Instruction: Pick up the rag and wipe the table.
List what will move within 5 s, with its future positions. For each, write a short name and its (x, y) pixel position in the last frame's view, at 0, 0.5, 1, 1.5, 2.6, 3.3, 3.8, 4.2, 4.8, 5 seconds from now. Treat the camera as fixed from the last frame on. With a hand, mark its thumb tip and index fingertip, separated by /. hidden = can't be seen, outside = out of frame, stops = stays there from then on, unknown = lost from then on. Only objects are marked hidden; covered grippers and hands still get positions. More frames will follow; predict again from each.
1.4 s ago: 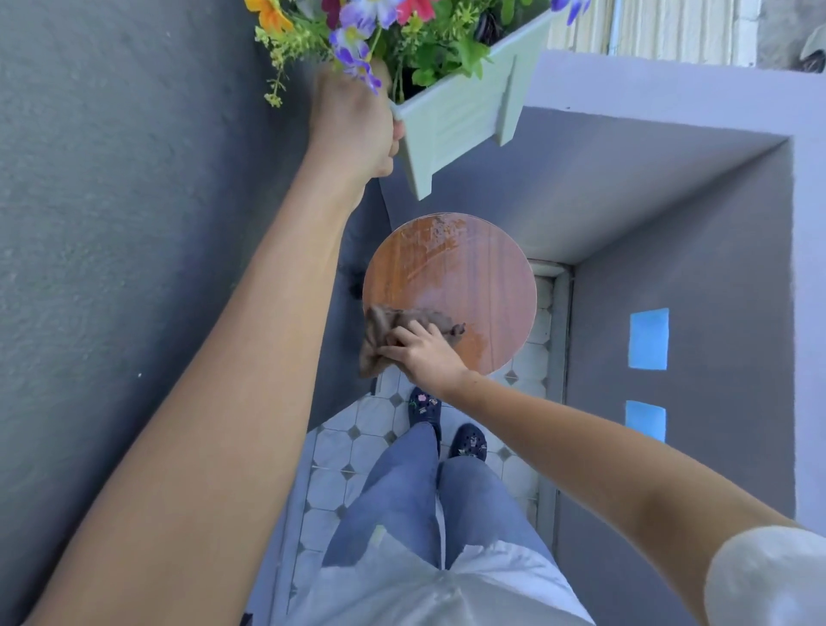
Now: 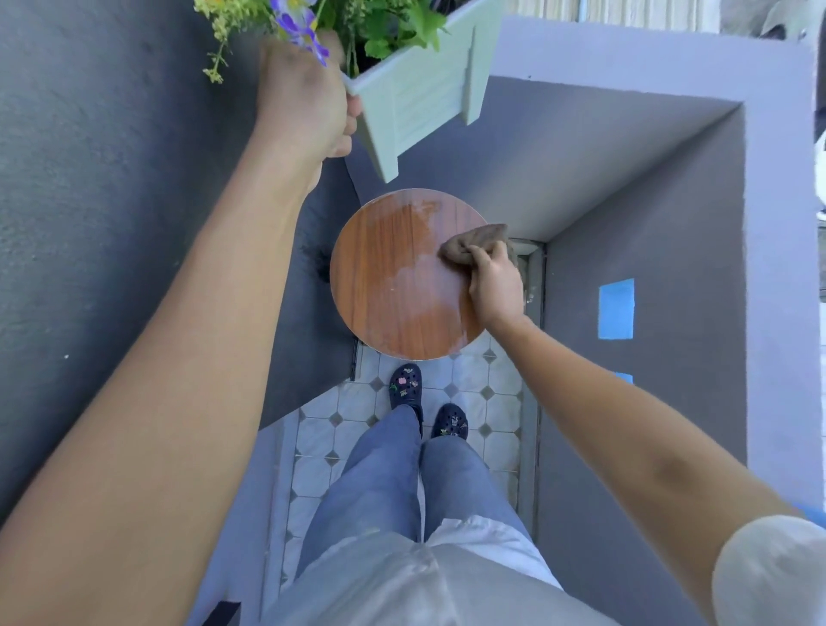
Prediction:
brown rag: (472, 245) (411, 339) (424, 320) (464, 226) (362, 292) (355, 307) (462, 250) (469, 313) (505, 321) (503, 326)
white planter with colorful flowers: (387, 54) (396, 57) (393, 56) (385, 61) (395, 51) (389, 66) (408, 101) (391, 153) (390, 214) (391, 226)
left hand: (323, 70)/(326, 75) (328, 80)/(336, 80) (326, 82)/(334, 83) (321, 83)/(322, 84) (315, 79)/(313, 72) (323, 89)/(326, 92) (360, 148)/(365, 155) (391, 267)/(396, 263) (465, 318)/(473, 319) (467, 327)/(497, 330)
right hand: (480, 269)/(472, 249) (430, 366)/(400, 347) (436, 355)/(411, 330) (480, 247)/(467, 229) (361, 326)/(330, 313) (355, 339)/(326, 327) (456, 284)/(446, 258) (476, 340)/(464, 316) (513, 331)/(518, 307) (506, 325)/(512, 301)

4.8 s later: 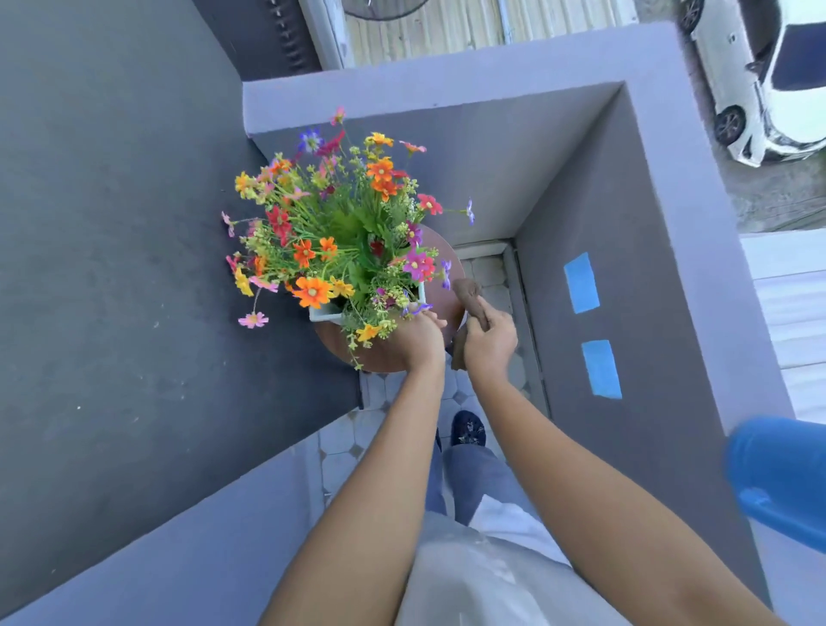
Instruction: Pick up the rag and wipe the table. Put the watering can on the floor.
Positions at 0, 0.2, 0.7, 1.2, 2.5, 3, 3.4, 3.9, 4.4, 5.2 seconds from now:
brown rag: (467, 314) (465, 319) (514, 312) outside outside (818, 416) (548, 350) (517, 333) (501, 333) (483, 308)
white planter with colorful flowers: (351, 245) (355, 255) (359, 251) (330, 235) (330, 235) (330, 235) (330, 235) hidden hidden hidden
blue watering can: (781, 475) (781, 475) (781, 475) (781, 475) (816, 452) (606, 348) (501, 331) (487, 321) (497, 317) (497, 317)
left hand: (421, 318)/(432, 318) (428, 326)/(452, 322) (454, 325)/(472, 330) outside outside (651, 330)/(655, 353) (506, 326)/(511, 340) (488, 317)/(489, 327) (491, 315)/(500, 319) (484, 318)/(478, 302)
right hand: (476, 321)/(476, 299) (467, 317)/(468, 294) (529, 310)/(526, 290) outside outside outside (563, 346)/(562, 337) (526, 328)/(523, 325) (507, 330)/(501, 325) (494, 317)/(491, 307)

